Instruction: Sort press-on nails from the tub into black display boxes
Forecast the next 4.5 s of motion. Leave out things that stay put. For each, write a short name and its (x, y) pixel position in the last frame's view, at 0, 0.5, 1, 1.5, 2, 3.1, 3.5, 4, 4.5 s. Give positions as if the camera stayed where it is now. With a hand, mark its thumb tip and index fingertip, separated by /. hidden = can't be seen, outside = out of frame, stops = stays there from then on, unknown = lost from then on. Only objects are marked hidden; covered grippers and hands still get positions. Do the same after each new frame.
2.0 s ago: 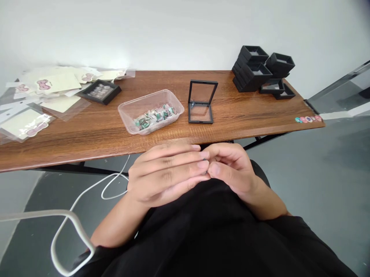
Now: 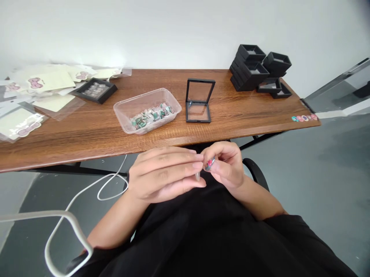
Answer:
dark press-on nail with pink decoration: (210, 164) (210, 158) (213, 158) (206, 155) (204, 148) (177, 143) (177, 147) (187, 151) (193, 145)
left hand: (209, 185)/(201, 170) (155, 123)/(150, 107) (154, 116)/(144, 98) (204, 158)/(204, 152) (197, 153)/(203, 149) (169, 142)/(174, 135) (173, 147)/(179, 142) (181, 150)/(188, 148) (182, 145)/(190, 142)
right hand: (206, 164)/(199, 166) (208, 158)/(201, 161) (209, 159)/(203, 161) (203, 156)/(198, 157) (206, 148)/(201, 147) (188, 107)/(191, 103) (189, 108)/(195, 108) stops

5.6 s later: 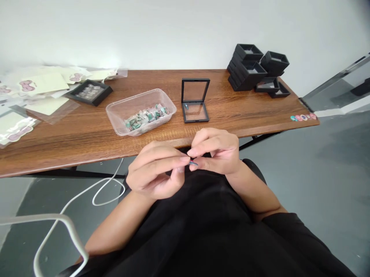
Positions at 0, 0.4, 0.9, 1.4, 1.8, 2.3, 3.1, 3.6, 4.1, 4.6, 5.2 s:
dark press-on nail with pink decoration: (193, 164) (191, 175) (190, 172) (188, 169) hidden hidden (206, 101) (192, 106) (188, 109) stops
left hand: (184, 163)/(188, 163) (202, 174)/(195, 170) (197, 172)/(195, 171) (194, 166)/(192, 163) (195, 165)/(193, 160) (191, 156)/(191, 148) (190, 145)/(196, 139) (200, 146)/(193, 122) (199, 146)/(196, 127) (199, 148)/(196, 129) (150, 136)/(133, 107)
right hand: (190, 172)/(189, 162) (196, 179)/(196, 175) (197, 174)/(196, 171) (190, 173)/(187, 160) (187, 167)/(190, 153) (186, 156)/(187, 145) (205, 108)/(201, 99) (189, 110)/(192, 107) (186, 111)/(191, 108) (188, 112)/(192, 109) (187, 112)/(193, 110)

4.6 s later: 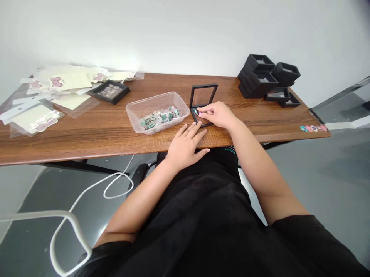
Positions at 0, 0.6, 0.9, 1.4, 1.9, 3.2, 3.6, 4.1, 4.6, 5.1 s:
clear plastic tub of press-on nails: (158, 113) (158, 113) (160, 112) (163, 112) (176, 118) (204, 174) (209, 180) (213, 184) (214, 184) (211, 182)
left hand: (208, 150)/(206, 132) (165, 135)/(151, 106) (166, 137)/(161, 120) (160, 128)/(162, 128) (165, 149)/(178, 139) (185, 199)/(202, 200) (187, 202)/(197, 201) (193, 200)/(200, 198) (192, 203)/(202, 203) (199, 202)/(205, 198)

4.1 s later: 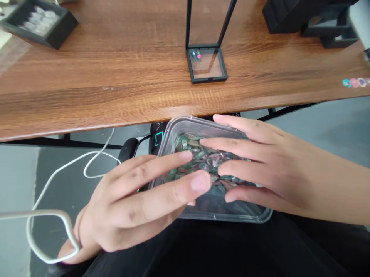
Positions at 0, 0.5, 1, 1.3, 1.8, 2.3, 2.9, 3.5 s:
clear plastic tub of press-on nails: (209, 169) (210, 171) (207, 167) (205, 164) (208, 166) (211, 167) (211, 171) (210, 167)
left hand: (180, 189)/(189, 190) (178, 195)/(191, 196) (188, 191)/(196, 189) (183, 190)/(189, 195) (185, 195)/(183, 203) (188, 192)/(181, 202) (183, 196)/(168, 218) (187, 194)/(178, 214)
right hand: (228, 193)/(222, 173) (208, 173)/(206, 170) (209, 179)/(206, 177) (209, 171)/(198, 167) (218, 166)/(218, 172) unknown

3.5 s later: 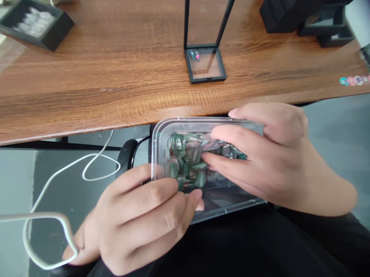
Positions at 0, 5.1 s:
clear plastic tub of press-on nails: (212, 168) (202, 177)
left hand: (189, 196)/(181, 216) (155, 216)/(180, 218)
right hand: (214, 158)/(216, 159) (284, 160)/(248, 172)

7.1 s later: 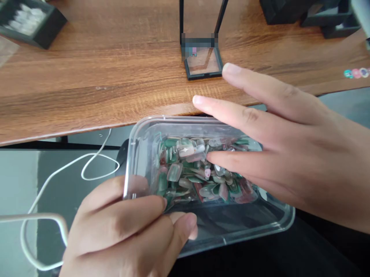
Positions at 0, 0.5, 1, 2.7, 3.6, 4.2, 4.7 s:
clear plastic tub of press-on nails: (207, 180) (201, 166) (186, 153) (197, 164) stops
left hand: (157, 228)/(187, 227) (160, 211)/(176, 215) (168, 200)/(172, 189) (158, 193)/(179, 210) (161, 195)/(178, 218) (167, 193)/(182, 214) (182, 208)/(187, 199)
right hand: (251, 158)/(218, 161) (261, 151)/(243, 163) (225, 153)/(204, 151) (207, 167)/(219, 167) (204, 158)/(206, 158) (206, 161)/(214, 162) (207, 164)/(207, 156)

